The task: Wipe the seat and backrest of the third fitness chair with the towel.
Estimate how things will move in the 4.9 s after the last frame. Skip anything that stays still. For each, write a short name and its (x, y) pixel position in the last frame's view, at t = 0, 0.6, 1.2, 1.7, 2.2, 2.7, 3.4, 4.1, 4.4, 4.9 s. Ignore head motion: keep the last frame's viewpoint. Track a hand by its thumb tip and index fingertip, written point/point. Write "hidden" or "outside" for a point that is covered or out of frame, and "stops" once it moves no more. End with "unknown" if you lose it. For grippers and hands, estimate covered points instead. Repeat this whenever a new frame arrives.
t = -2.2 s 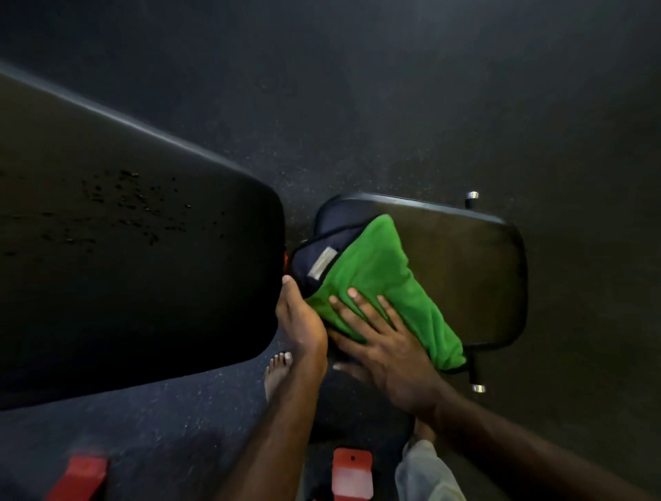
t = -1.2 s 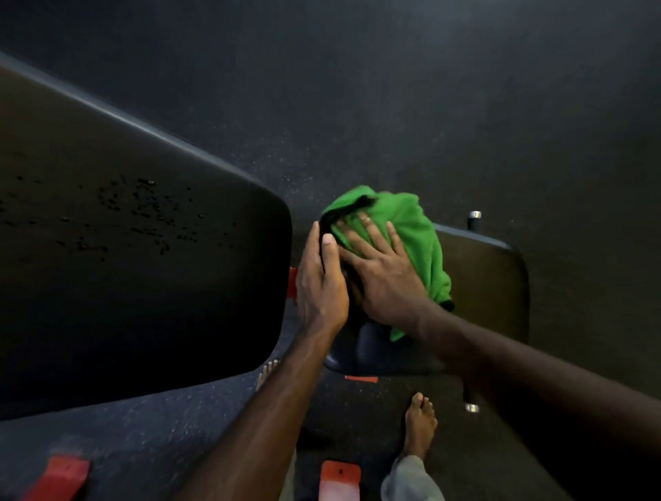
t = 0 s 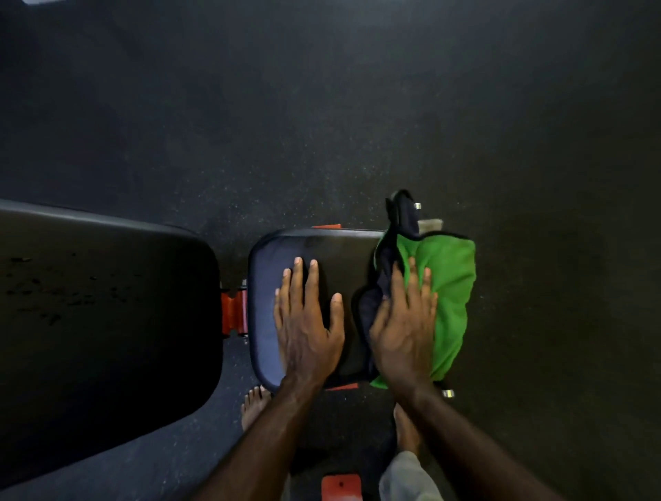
green and dark grey towel: (421, 294) (305, 319) hidden hidden outside outside (25, 331) (127, 280) (125, 276) (184, 272)
left hand: (332, 296)/(309, 264) (275, 281)/(257, 252) unknown
right hand: (387, 301)/(396, 269) (317, 304)/(310, 274) unknown

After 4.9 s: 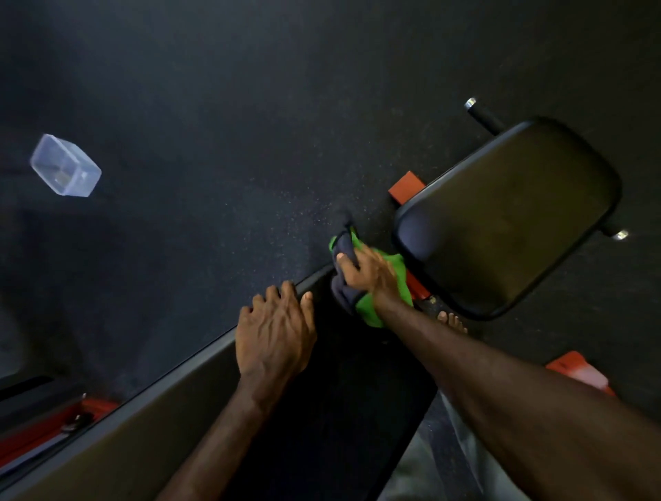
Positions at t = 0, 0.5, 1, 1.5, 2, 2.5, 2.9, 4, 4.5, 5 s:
green and dark grey towel: (370, 281) (369, 295) (396, 313) (411, 334) (417, 369) (422, 347) (424, 383) (399, 345) (372, 364) (388, 319)
right hand: (339, 256)/(346, 262) (347, 317)/(341, 283) (361, 300)/(369, 301) (380, 345)/(381, 304) (383, 350)/(392, 334) (394, 344)/(400, 317) (398, 354)/(415, 336) (359, 334)/(375, 307) (332, 390)/(331, 342) (352, 316)/(362, 290)

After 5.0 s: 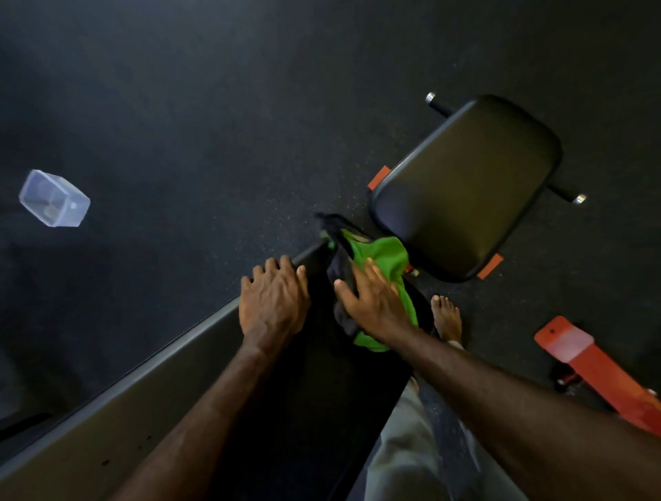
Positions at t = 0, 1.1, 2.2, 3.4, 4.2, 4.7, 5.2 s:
green and dark grey towel: (372, 284) (334, 261) (346, 248) (376, 335) (318, 390) (346, 379) (330, 381)
left hand: (302, 268)/(287, 267) (299, 268)/(283, 261) (299, 267)/(284, 260) (280, 276)/(272, 271) (251, 334)/(217, 314) (280, 316)/(227, 293) (276, 314)/(230, 298)
right hand: (339, 283)/(346, 263) (303, 262)/(302, 245) (331, 267)/(326, 242) (325, 331)/(343, 306) (299, 445)/(291, 385) (307, 416)/(320, 365) (298, 421)/(297, 366)

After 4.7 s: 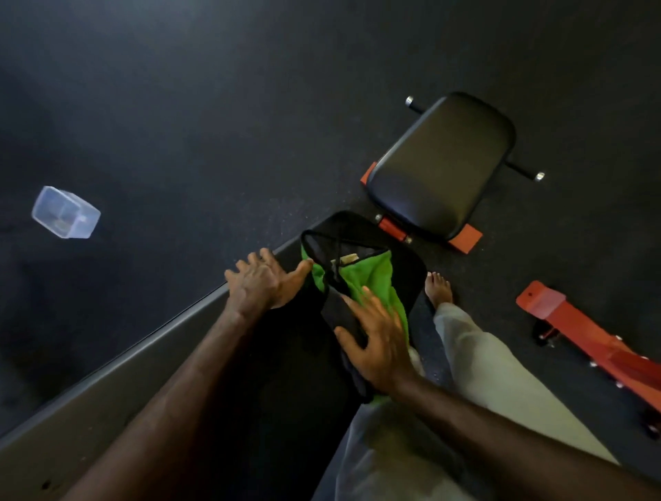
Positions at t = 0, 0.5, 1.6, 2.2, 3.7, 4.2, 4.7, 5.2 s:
green and dark grey towel: (364, 300) (352, 301) (295, 271) (283, 266) (314, 285) (308, 324) (326, 333) (307, 362)
left hand: (308, 260)/(261, 252) (304, 260)/(264, 256) (227, 280)/(222, 283) (232, 273)/(226, 285) (240, 324)/(217, 287) (253, 338)/(230, 294) (275, 371)/(253, 331) (212, 455)/(186, 400)
right hand: (337, 327)/(342, 294) (330, 330)/(325, 294) (275, 285)/(278, 255) (264, 282)/(265, 255) (289, 295)/(299, 271) (271, 364)/(277, 319) (310, 376)/(314, 332) (260, 390)/(272, 347)

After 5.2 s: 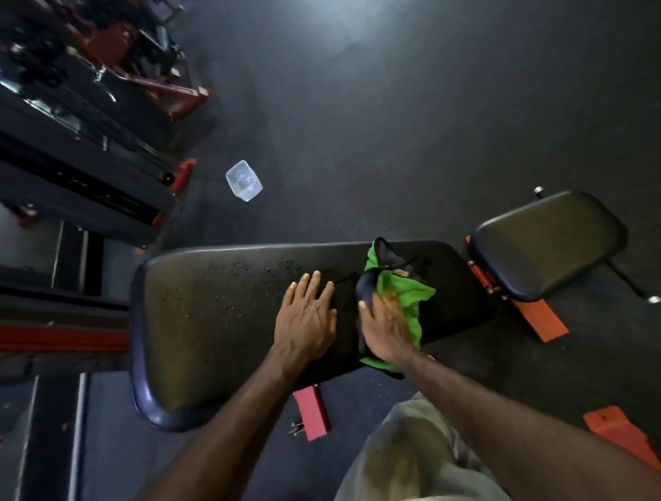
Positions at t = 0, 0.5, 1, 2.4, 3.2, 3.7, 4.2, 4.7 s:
green and dark grey towel: (393, 303) (347, 301) (352, 291) (307, 260) (284, 259) (240, 269) (181, 280) (181, 280)
left hand: (334, 306)/(330, 277) (311, 315)/(304, 282) (301, 314)/(294, 279) (278, 319)/(266, 288) (185, 298)/(158, 265) (136, 287)/(135, 266) (137, 303)/(133, 272) (141, 311)/(139, 291)
right hand: (362, 300)/(374, 287) (335, 328)/(334, 299) (334, 304)/(342, 281) (302, 276)/(296, 250) (266, 269)/(273, 243) (207, 278)/(214, 257) (158, 286)/(157, 266) (125, 271)/(152, 257)

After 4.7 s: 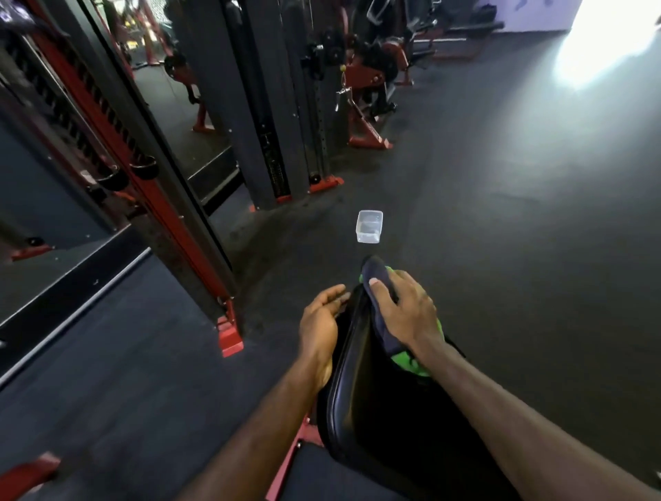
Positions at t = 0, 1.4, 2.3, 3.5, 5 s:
green and dark grey towel: (396, 318) (372, 347) (392, 377) (427, 410) (433, 404)
left hand: (339, 309)/(349, 293) (326, 304)/(341, 301) (366, 312)/(361, 284) (370, 350)/(358, 298) (364, 344)/(358, 302)
right hand: (374, 281)/(377, 277) (347, 358)/(347, 326) (367, 392)/(385, 339) (390, 404)/(411, 365) (400, 378)/(421, 358)

